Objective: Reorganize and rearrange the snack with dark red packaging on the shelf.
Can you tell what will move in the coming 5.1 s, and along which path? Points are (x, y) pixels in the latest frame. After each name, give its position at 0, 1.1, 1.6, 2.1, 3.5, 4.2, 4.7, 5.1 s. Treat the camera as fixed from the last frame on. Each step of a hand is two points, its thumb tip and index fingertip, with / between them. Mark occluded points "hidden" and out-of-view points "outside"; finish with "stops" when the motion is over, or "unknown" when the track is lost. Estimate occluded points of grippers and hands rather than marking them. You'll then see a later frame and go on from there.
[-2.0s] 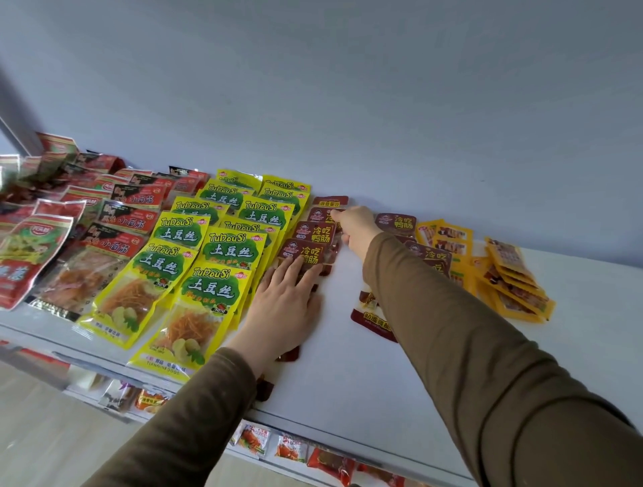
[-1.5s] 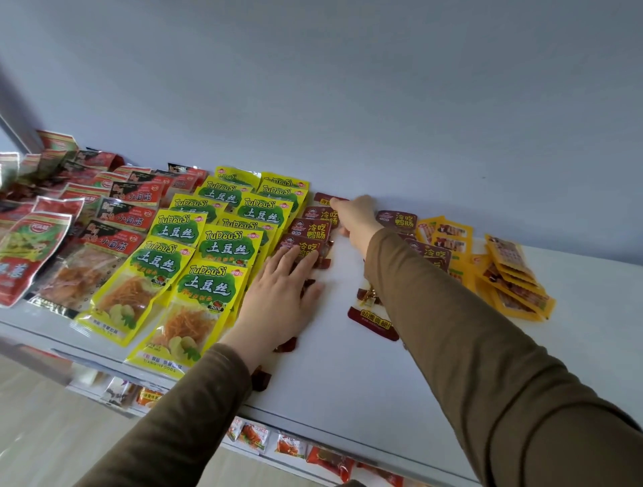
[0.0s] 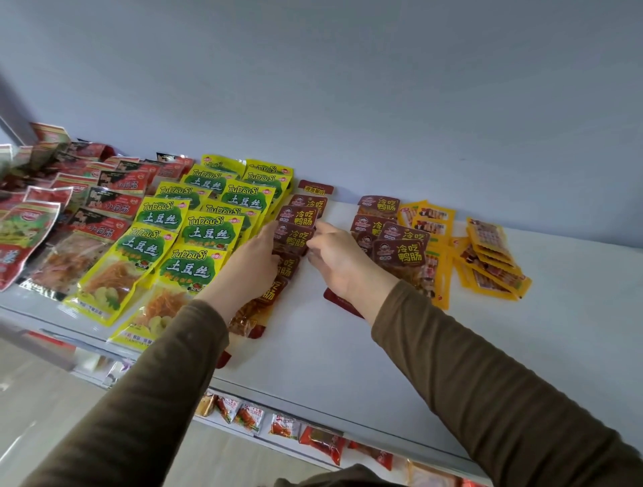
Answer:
bunch of dark red snack packets: (282, 261) (269, 265) stops
bunch of dark red snack packets: (387, 246) (388, 255) (371, 262) (366, 260) (345, 260) (335, 268) stops
left hand: (273, 253)/(273, 217) (418, 275)/(407, 235) (374, 289)/(370, 253) (372, 299)/(363, 253) (373, 294)/(380, 268) (351, 305)/(350, 267) stops
right hand: (312, 249)/(303, 225) (413, 242)/(407, 211) (410, 283)/(415, 234) (394, 254)/(400, 212) (362, 239)/(363, 214) (361, 222)/(348, 211) (365, 200)/(381, 192) (367, 213)/(361, 211)

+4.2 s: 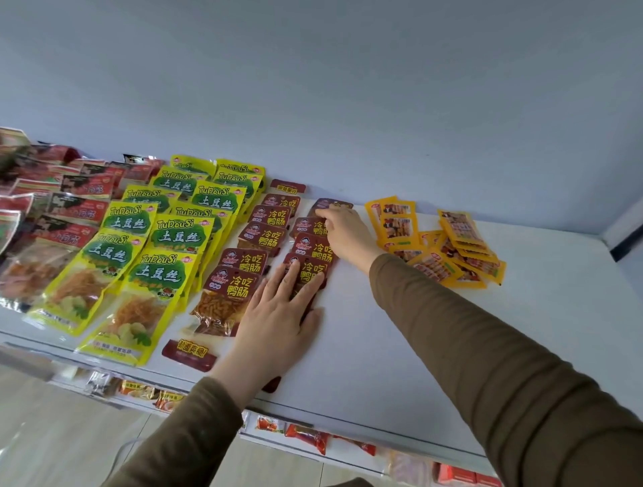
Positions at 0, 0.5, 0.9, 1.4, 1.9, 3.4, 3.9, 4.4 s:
bunch of dark red snack packets: (306, 266) (309, 264) (308, 264) (309, 262) (308, 264) (304, 266) (294, 271) (288, 275)
left hand: (321, 302)/(320, 265) (320, 302)/(320, 266) (321, 305)/(319, 266) (323, 301)/(319, 264) (322, 306)/(317, 266) (316, 293)/(307, 257) (315, 333)/(310, 286) (247, 306)/(244, 273)
right hand: (332, 219)/(320, 208) (337, 197)/(352, 188) (338, 209)/(332, 208) (330, 208)/(335, 205) (330, 202)/(334, 207) (343, 190)/(338, 179) (291, 249)/(292, 227) (284, 256)/(290, 230)

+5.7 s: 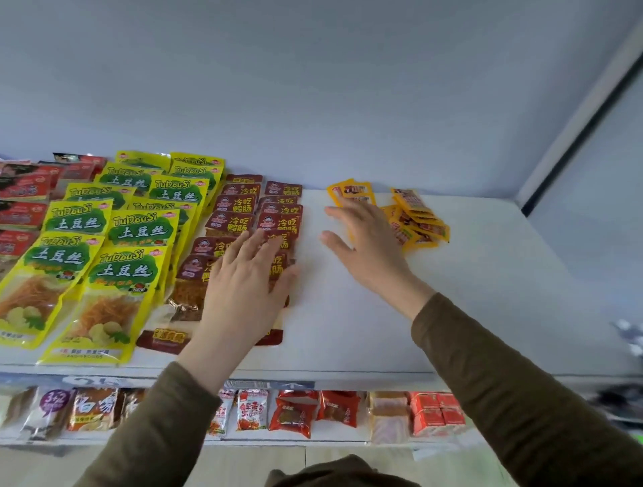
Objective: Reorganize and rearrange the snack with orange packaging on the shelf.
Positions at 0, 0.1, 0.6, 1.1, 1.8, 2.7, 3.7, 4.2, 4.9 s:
bunch of orange snack packets: (357, 206) (357, 206) (381, 219) (392, 232) (377, 241) (373, 237) (371, 241) (354, 240) (338, 240)
left hand: (294, 261)/(277, 231) (332, 251)/(317, 221) (402, 230)/(380, 206) (381, 249)/(366, 215) (349, 264)/(344, 254) (380, 267)/(361, 229) (385, 276)/(366, 244) (369, 273)/(351, 235) (361, 292)/(347, 253)
right hand: (326, 229)/(330, 209) (376, 216)/(377, 200) (389, 213)/(379, 212) (389, 207)/(376, 190) (357, 213)/(357, 204) (380, 195)/(371, 181) (336, 221)/(330, 205) (327, 198)/(323, 188) (335, 197)/(322, 182)

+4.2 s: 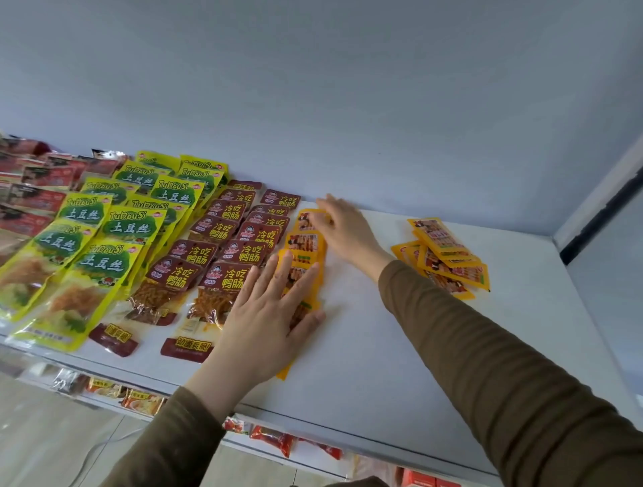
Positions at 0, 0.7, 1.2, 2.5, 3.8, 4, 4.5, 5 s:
bunch of orange snack packets: (302, 266) (296, 263) (287, 264) (267, 288) (294, 278) (294, 278) (284, 268) (296, 271)
left hand: (318, 305)/(315, 259) (311, 324)/(309, 278) (307, 317)/(305, 278) (272, 303)/(270, 263) (291, 247)/(297, 219) (294, 244)/(300, 223) (323, 316)/(325, 269) (332, 307)/(338, 264)
right hand: (314, 214)/(317, 202) (330, 212)/(321, 195) (303, 230)/(306, 219) (319, 262)/(327, 246) (335, 223)/(338, 213) (334, 222)/(336, 211) (334, 211)/(337, 207) (341, 210)/(350, 200)

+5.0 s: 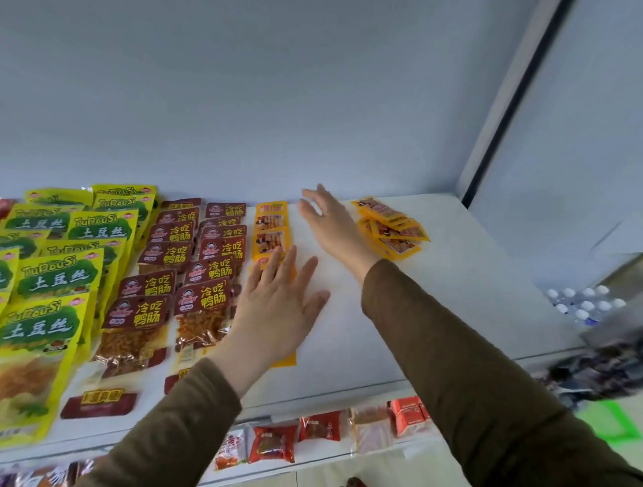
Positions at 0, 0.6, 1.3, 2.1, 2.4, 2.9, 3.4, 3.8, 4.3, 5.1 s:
bunch of orange snack packets: (390, 228) (385, 228) (361, 262) (358, 267) (350, 263) (341, 264) (356, 242) (332, 235) (324, 235) (332, 240)
left hand: (324, 288)/(313, 251) (383, 231)/(367, 213) (346, 248)/(334, 226) (362, 253)/(344, 212) (362, 252)/(351, 223) (344, 250)/(344, 221) (321, 200)/(328, 200) (348, 250)/(336, 227) (346, 270)/(338, 236) (354, 277)/(349, 241)
right hand: (300, 203)/(301, 194) (386, 215)/(388, 212) (361, 222)/(370, 235) (363, 292)/(374, 261) (360, 277)/(371, 259) (359, 307)/(364, 272) (365, 253)/(368, 246) (360, 239)/(355, 225) (302, 204)/(329, 217) (306, 206)/(313, 210)

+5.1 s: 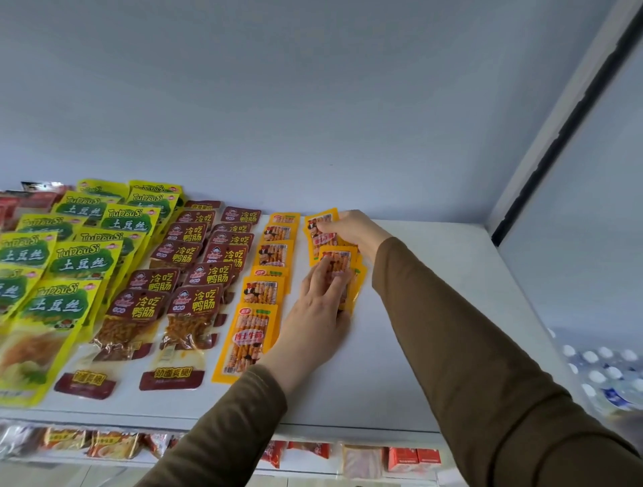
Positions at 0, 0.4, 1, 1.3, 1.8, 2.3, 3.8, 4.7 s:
bunch of orange snack packets: (334, 261) (338, 271) (320, 260) (328, 262) (330, 269) (331, 271) (329, 287) (326, 278)
left hand: (346, 305)/(348, 266) (371, 319)/(350, 258) (354, 290)/(333, 252) (355, 301)/(345, 262) (346, 269)/(342, 245) (345, 286)/(332, 249) (364, 330)/(341, 284) (326, 294)/(300, 271)
right hand: (314, 223)/(324, 227) (330, 245)/(326, 230) (326, 230)/(328, 209) (341, 221)/(337, 208) (345, 223)/(337, 212) (351, 215)/(342, 212) (323, 266)/(334, 236) (353, 258)/(353, 247)

